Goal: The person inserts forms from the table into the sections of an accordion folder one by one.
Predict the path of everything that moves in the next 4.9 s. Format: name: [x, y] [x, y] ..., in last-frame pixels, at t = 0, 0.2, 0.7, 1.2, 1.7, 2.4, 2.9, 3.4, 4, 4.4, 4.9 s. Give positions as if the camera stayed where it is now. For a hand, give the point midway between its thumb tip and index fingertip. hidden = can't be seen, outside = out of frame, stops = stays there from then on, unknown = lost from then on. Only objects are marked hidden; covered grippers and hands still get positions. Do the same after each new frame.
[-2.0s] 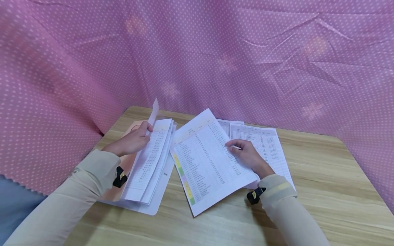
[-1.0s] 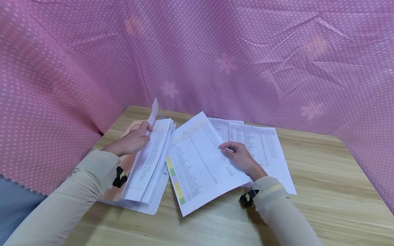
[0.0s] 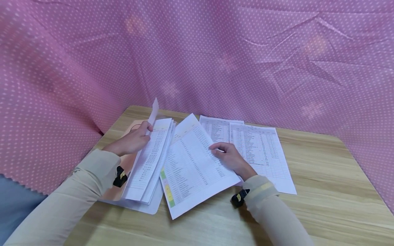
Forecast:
printed form with yellow and green stripe: [195, 165] [193, 166] [189, 165] [184, 164] [179, 164] [175, 164] [172, 166] [174, 167] [174, 166] [175, 165] [176, 162]
right hand: [208, 150] [206, 150] [204, 150] [200, 150] [195, 150] [190, 150] [187, 153] [191, 156] [194, 157] [195, 156] [196, 154]

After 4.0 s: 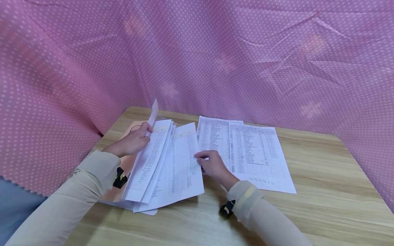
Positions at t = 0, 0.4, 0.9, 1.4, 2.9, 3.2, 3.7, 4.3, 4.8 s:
printed form with yellow and green stripe: [173, 167] [175, 165] [176, 162] [175, 162] [169, 165] [169, 165] [168, 165] [165, 165] [163, 165]
right hand: [193, 157] [194, 156] [196, 154] [194, 155] [177, 162] [176, 162] [172, 161] [169, 161] [168, 160]

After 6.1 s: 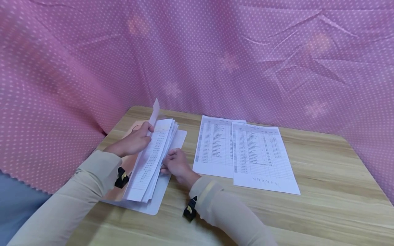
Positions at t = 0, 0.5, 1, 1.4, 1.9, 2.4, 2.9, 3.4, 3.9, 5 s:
right hand: [163, 157] [162, 157] [174, 156] [187, 155] [210, 154] [225, 154] [243, 153] [261, 156] [276, 158] [286, 161]

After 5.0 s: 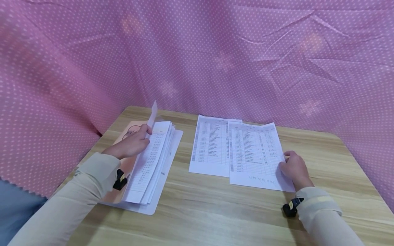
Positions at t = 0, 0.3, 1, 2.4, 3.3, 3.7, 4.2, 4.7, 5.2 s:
printed form with handwritten note: [257, 154] [257, 154] [248, 144] [205, 149] [188, 151] [183, 154] [176, 155] [165, 155] [160, 156]
right hand: [281, 159] [280, 161] [272, 150] [231, 150] [215, 150] [209, 152] [205, 156] [189, 156] [177, 159]

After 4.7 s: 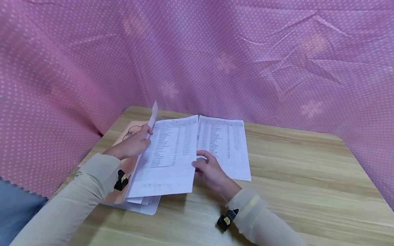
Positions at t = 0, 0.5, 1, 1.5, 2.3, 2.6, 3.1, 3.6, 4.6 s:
printed form with handwritten note: [166, 156] [161, 158] [156, 158] [153, 158] [150, 158] [148, 158] [146, 159] [143, 160] [148, 161]
right hand: [190, 158] [178, 161] [169, 161] [161, 160] [153, 161] [150, 161] [146, 160] [144, 161] [226, 150]

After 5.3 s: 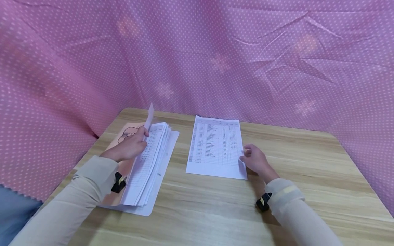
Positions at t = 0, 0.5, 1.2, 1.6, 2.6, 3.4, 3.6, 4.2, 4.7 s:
printed form with gray table: [217, 146] [217, 146] [216, 146] [216, 146] [212, 142] [211, 153] [210, 157] [202, 154] [190, 154]
right hand: [239, 151] [238, 150] [237, 151] [236, 150] [233, 146] [234, 152] [233, 155] [224, 151] [211, 152]

